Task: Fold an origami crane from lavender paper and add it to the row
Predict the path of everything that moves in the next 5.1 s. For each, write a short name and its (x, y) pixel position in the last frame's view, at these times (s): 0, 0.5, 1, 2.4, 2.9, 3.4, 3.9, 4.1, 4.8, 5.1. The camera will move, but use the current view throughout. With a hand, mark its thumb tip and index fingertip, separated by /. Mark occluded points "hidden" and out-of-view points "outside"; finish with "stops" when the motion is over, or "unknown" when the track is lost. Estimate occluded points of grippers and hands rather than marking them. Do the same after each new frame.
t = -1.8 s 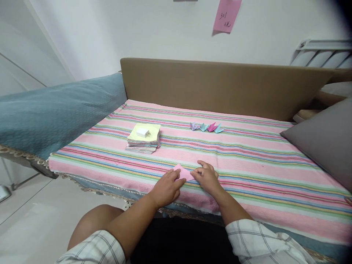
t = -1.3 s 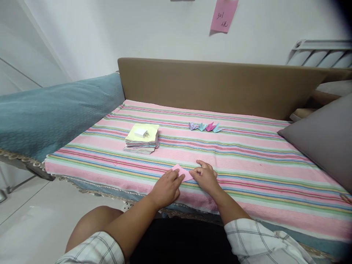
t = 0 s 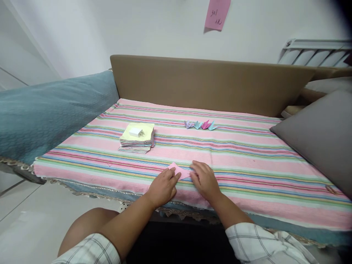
pinkish-lavender folded origami paper: (180, 172) (177, 170) (179, 171) (180, 171) (178, 171) (178, 171) (176, 172) (174, 173) (173, 174) (176, 173)
left hand: (172, 186)/(181, 174) (172, 185)/(181, 174) (172, 185)/(181, 174) (171, 185)/(181, 174) (171, 186)/(184, 179) (172, 184)/(181, 180) (172, 184)/(176, 179) (171, 185)/(172, 178) (168, 184)/(162, 176) (171, 173)/(172, 167)
right hand: (191, 173)/(188, 167) (183, 181)/(179, 165) (193, 185)/(188, 169) (188, 188)/(186, 174) (184, 192)/(183, 178) (183, 192)/(182, 178) (180, 196)/(178, 178) stops

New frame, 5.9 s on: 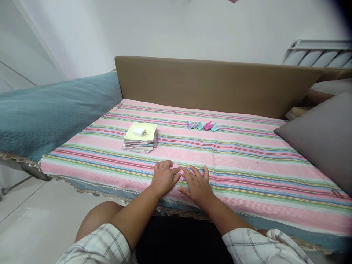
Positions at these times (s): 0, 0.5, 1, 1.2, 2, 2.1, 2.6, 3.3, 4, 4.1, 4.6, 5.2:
left hand: (180, 175)/(182, 168) (180, 175)/(181, 168) (180, 174)/(180, 170) (180, 174)/(180, 169) (167, 172)/(167, 171) (166, 172)/(165, 172) (155, 167)/(157, 164) (171, 183)/(180, 174) (172, 185)/(181, 179) stops
right hand: (180, 186)/(182, 176) (189, 191)/(190, 178) (179, 190)/(179, 171) (177, 190)/(178, 171) (176, 191)/(177, 174) (176, 191)/(177, 174) (176, 191)/(177, 174) (178, 192)/(179, 182) (183, 189)/(180, 178) (186, 187)/(183, 178) (195, 176)/(196, 173) (177, 183)/(178, 168)

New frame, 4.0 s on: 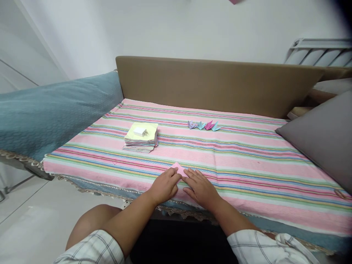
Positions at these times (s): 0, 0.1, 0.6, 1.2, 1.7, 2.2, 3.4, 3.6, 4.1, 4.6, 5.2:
left hand: (173, 184)/(182, 179) (173, 185)/(183, 179) (173, 184)/(184, 179) (174, 185)/(184, 179) (173, 185)/(184, 178) (174, 182)/(180, 177) (178, 172)/(180, 166) (181, 174)/(182, 165) (181, 173)/(182, 167) (172, 173)/(175, 168) (166, 170)/(167, 168)
right hand: (184, 189)/(181, 178) (187, 187)/(184, 177) (196, 175)/(197, 173) (178, 182)/(178, 168) (186, 190)/(186, 171) (188, 191)/(188, 172) (187, 191)/(187, 171) (187, 190)/(187, 171) (178, 193)/(178, 171) (179, 191)/(179, 172) unknown

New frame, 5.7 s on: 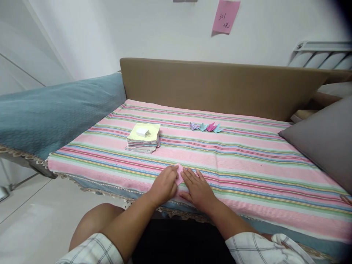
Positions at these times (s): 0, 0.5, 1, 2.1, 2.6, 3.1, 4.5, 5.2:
left hand: (172, 180)/(178, 178) (174, 186)/(184, 177) (175, 186)/(186, 177) (176, 186)/(187, 180) (174, 185)/(183, 180) (167, 178)/(171, 176) (174, 178)/(175, 167) (171, 174)/(175, 166)
right hand: (181, 191)/(181, 173) (186, 194)/(186, 174) (198, 188)/(198, 174) (196, 185)/(194, 177) (186, 194)/(184, 177) stops

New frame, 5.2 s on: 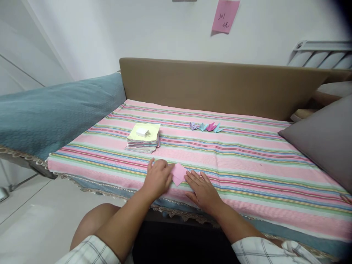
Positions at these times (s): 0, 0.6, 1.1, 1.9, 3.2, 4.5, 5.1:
pinkish-lavender folded origami paper: (178, 174) (183, 171) (187, 173) (190, 168) (184, 171) stops
left hand: (171, 174)/(174, 166) (184, 192)/(185, 175) (180, 183)/(181, 177) (188, 166)/(189, 170) (172, 166)/(177, 163) (181, 173)/(182, 173) (183, 172)/(184, 173)
right hand: (185, 193)/(183, 176) (192, 193)/(189, 176) (205, 173)/(202, 173) (197, 167)/(196, 158) (195, 171)/(191, 170) (195, 172)/(189, 169) (195, 172)/(190, 168)

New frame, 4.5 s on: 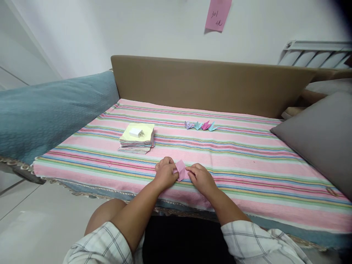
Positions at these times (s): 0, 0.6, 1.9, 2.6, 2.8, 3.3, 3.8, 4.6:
pinkish-lavender folded origami paper: (181, 171) (182, 171) (182, 169) (182, 170) (182, 169) (182, 168) (185, 167) (189, 170)
left hand: (176, 174)/(177, 173) (178, 173)/(179, 173) (182, 178)/(182, 179) (185, 182)/(184, 171) (185, 181)/(185, 170) (185, 176)/(182, 158) (187, 176)/(184, 159) (190, 177)/(190, 162)
right hand: (190, 172)/(184, 169) (189, 172)/(184, 168) (189, 172)/(184, 172) (189, 172)/(185, 168) (189, 172)/(184, 168) (190, 172)/(185, 169) (192, 175)/(190, 157) (192, 181)/(191, 174)

